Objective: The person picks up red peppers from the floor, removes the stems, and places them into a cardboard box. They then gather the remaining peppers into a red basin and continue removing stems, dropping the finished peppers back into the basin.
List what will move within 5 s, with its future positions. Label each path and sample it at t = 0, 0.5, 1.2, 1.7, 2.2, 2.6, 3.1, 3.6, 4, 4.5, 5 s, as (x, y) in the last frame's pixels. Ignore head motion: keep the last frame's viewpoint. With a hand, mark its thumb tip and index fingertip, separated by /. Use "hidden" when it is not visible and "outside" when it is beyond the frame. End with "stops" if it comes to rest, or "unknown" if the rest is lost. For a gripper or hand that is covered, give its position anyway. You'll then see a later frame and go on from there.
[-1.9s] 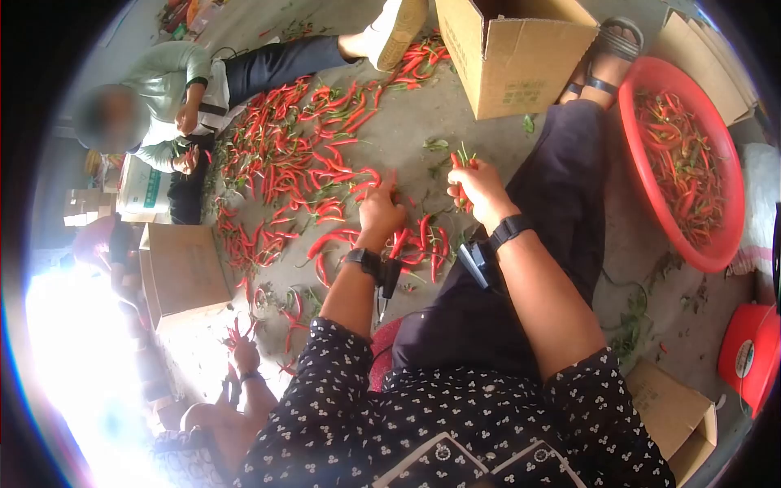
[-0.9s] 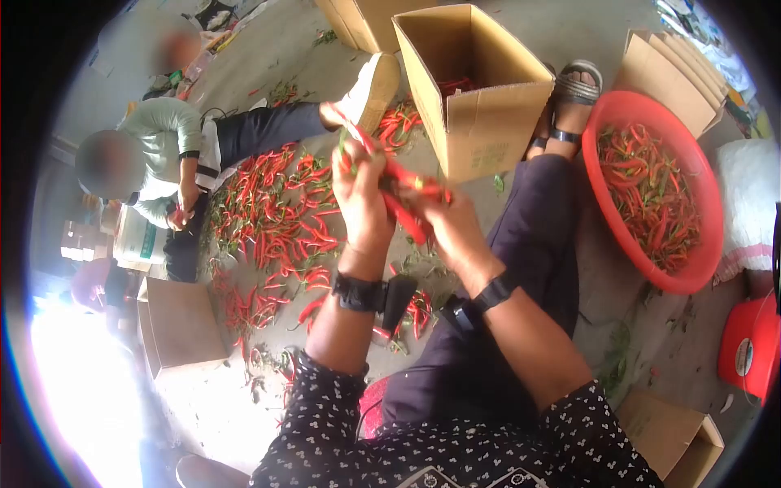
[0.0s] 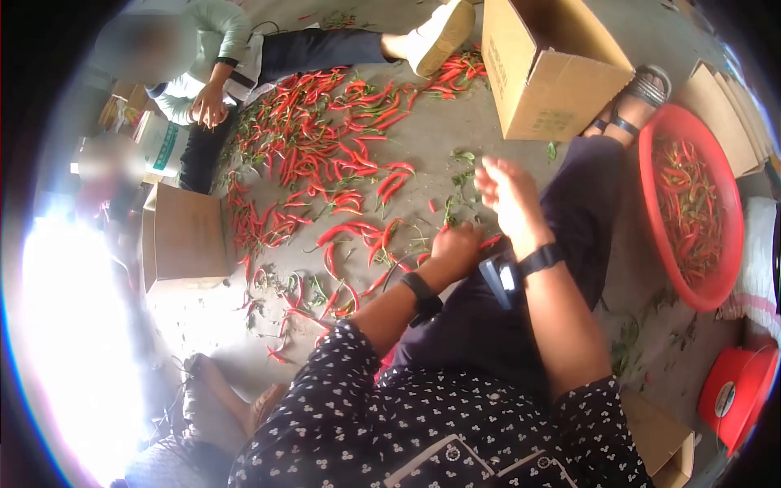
bunch of red peppers: hidden (479, 198) (489, 221) (478, 214) (495, 208) (496, 214) (489, 214) (516, 198) (518, 195) (505, 201) (508, 201)
left hand: (480, 252)/(477, 238) (459, 220)/(463, 219) (449, 249)/(443, 237) (451, 190)/(454, 171) (422, 184)/(421, 180) (449, 247)/(446, 234) (460, 200)/(462, 194) (485, 180)/(478, 170) (480, 193)/(477, 188) (477, 222)/(476, 228) (311, 151)/(312, 169)
right hand: (489, 161)/(483, 163) (472, 191)/(468, 194) (476, 202)/(471, 205) (466, 216)/(457, 207) (479, 201)/(471, 187) (480, 199)/(485, 200) (471, 205)/(468, 203) (514, 174)/(512, 176) (520, 172)/(516, 175) (493, 183)/(489, 185) (510, 177)/(502, 178)

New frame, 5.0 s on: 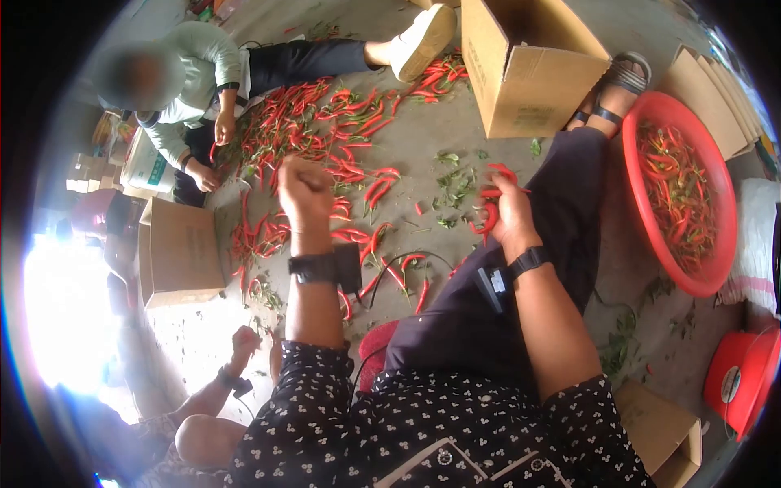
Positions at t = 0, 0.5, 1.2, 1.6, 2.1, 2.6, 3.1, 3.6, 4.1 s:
bunch of red peppers: (492, 199) (555, 82) hidden hidden hidden hidden hidden hidden hidden
red pepper with green stem: hidden hidden (381, 190) (393, 164) (441, 186) (598, 139) hidden hidden hidden
bunch of red peppers: hidden hidden hidden (470, 185) (451, 184) (460, 181) (469, 178) (465, 178) (465, 188)
left hand: (295, 160)/(297, 177) (448, 252)/(444, 250) (377, 199)/(365, 188) (413, 170)/(412, 160) (434, 193)/(434, 194) (360, 182)/(353, 180) (374, 174)/(359, 167) (415, 211)/(417, 211) (408, 199)/(417, 188)
right hand: (492, 174)/(484, 176) (558, 39)/(560, 46) (399, 160)/(402, 158) (459, 178)/(453, 184) (438, 185)/(437, 188) (632, 119)/(616, 126) (455, 177)/(453, 189) (457, 174)/(457, 182) (450, 173)/(450, 187)

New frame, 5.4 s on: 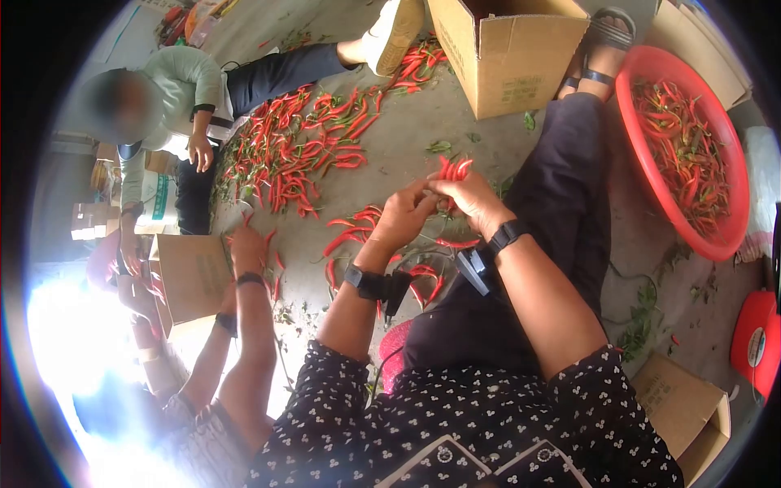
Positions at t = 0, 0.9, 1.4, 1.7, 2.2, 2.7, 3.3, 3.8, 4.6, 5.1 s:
bunch of red peppers: (453, 181) (461, 188) (460, 189) (456, 188) (456, 186) (451, 188) (458, 129) hidden hidden hidden
bunch of small red peppers with stems: hidden hidden hidden hidden hidden hidden hidden hidden (427, 209) (420, 227)
left hand: (432, 196)/(433, 186) (438, 205)/(431, 198) (413, 222)/(410, 222) (432, 212)/(434, 207) (366, 226)/(362, 219) (435, 192)/(444, 168) (407, 207)/(398, 167) (418, 280)/(420, 270) (399, 226)/(405, 211) (405, 203)/(413, 193)
right hand: (432, 182)/(432, 182) (438, 175)/(448, 187) (445, 172)/(448, 184) (438, 187)/(444, 193) (439, 178)/(446, 187) (436, 188)/(434, 188) (434, 117)/(436, 120) outside (429, 196)/(432, 199) (422, 213)/(413, 220)

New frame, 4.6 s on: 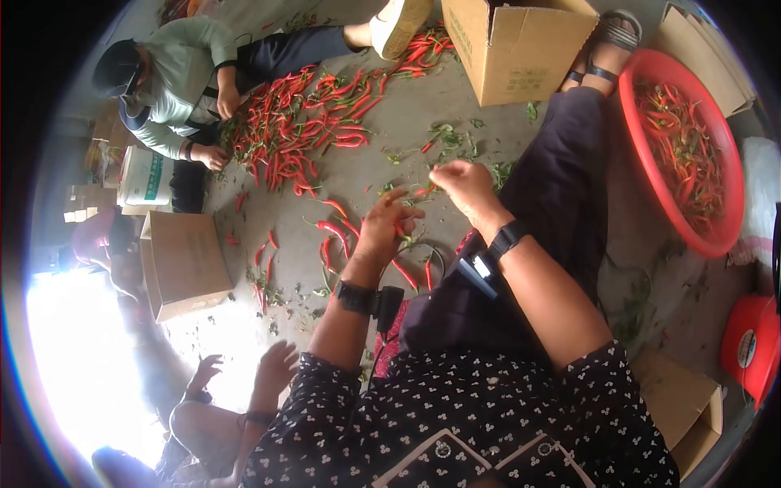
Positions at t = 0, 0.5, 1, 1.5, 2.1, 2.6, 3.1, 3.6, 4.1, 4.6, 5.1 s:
bunch of small red peppers with stems: (430, 188) (423, 205) (451, 196) (447, 191) (451, 194) (441, 201) (460, 196) (467, 179) (437, 205) (472, 184) (483, 164)
left hand: (401, 204)/(406, 189) (408, 181)/(415, 172) (441, 268)/(433, 256) (438, 264)/(436, 246) (419, 252)/(414, 261) (425, 194)/(423, 209) (424, 186)/(420, 184) (391, 229)/(386, 226) (407, 189)/(411, 195) (381, 210)/(382, 207) (417, 207)/(413, 196)
right hand: (433, 174)/(436, 178) (426, 190)/(416, 197) (438, 179)/(435, 182) (435, 183)/(436, 187) (439, 183)/(438, 186) (428, 188)/(428, 195) (446, 170)/(443, 178) (468, 156)/(465, 161) (436, 184)/(434, 193) (471, 149)/(468, 154) (484, 145)/(481, 147)

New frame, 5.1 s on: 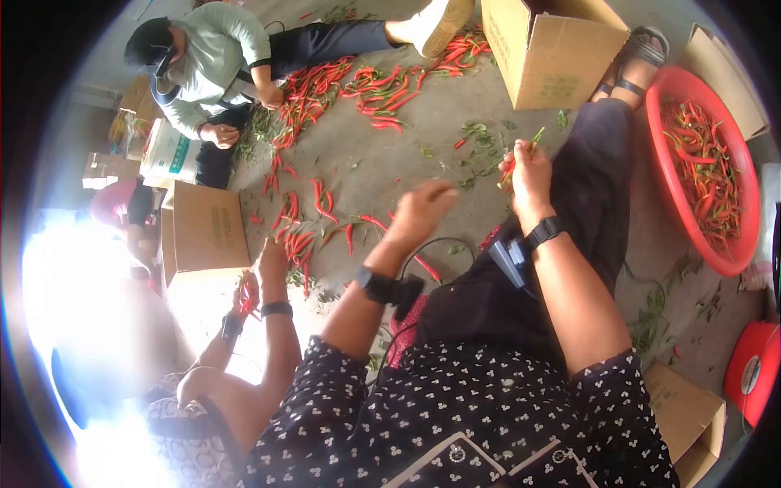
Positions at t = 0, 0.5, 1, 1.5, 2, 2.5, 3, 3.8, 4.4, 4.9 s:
bunch of small red peppers with stems: (515, 162) (522, 167) (492, 187) (478, 193) (487, 193) (482, 197) (480, 202) (482, 196) (473, 194) (475, 198)
left hand: (450, 197)/(445, 187) (472, 229)/(469, 228) (428, 250)/(426, 242) (463, 199)/(461, 212) (405, 229)/(406, 223) (456, 181)/(460, 189) (437, 157)/(456, 164) (356, 227)/(351, 222) (470, 207)/(471, 178) (393, 255)/(379, 260)
right hand: (518, 144)/(514, 146) (518, 138)/(515, 155) (475, 172)/(479, 177) (459, 181)/(466, 190) (474, 165)/(478, 179) (465, 186)/(463, 188) (459, 191)/(462, 195) (467, 170)/(472, 184) (460, 197)/(459, 195) (459, 187)/(464, 187)

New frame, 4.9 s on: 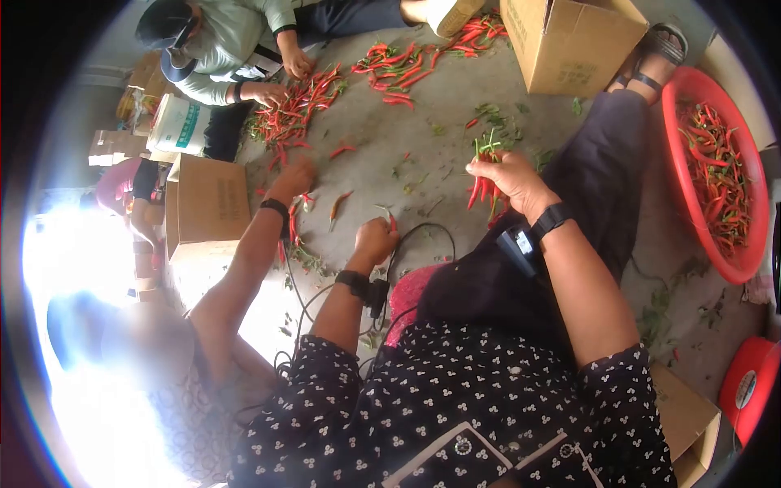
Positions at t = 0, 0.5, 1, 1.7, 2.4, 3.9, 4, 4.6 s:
bunch of small red peppers with stems: (484, 177) (484, 170) (493, 155) hidden hidden hidden hidden hidden
small bunch of red peppers: hidden hidden hidden (345, 164) (483, 156) (530, 57) (527, 60) (544, 65)
left hand: (399, 232)/(384, 237) (468, 174)/(466, 174) (460, 181)/(466, 175) (355, 182)/(358, 181) (368, 259)/(361, 253) (445, 50)/(440, 45) (467, 37)/(465, 29) (513, 23)/(509, 13)
right hand: (469, 165)/(474, 166) (472, 164)/(471, 163) (487, 144)/(483, 148) (606, 39)/(601, 31) (473, 163)/(466, 168) (531, 44)/(521, 48) (525, 47)/(516, 51) (541, 56)/(534, 57)

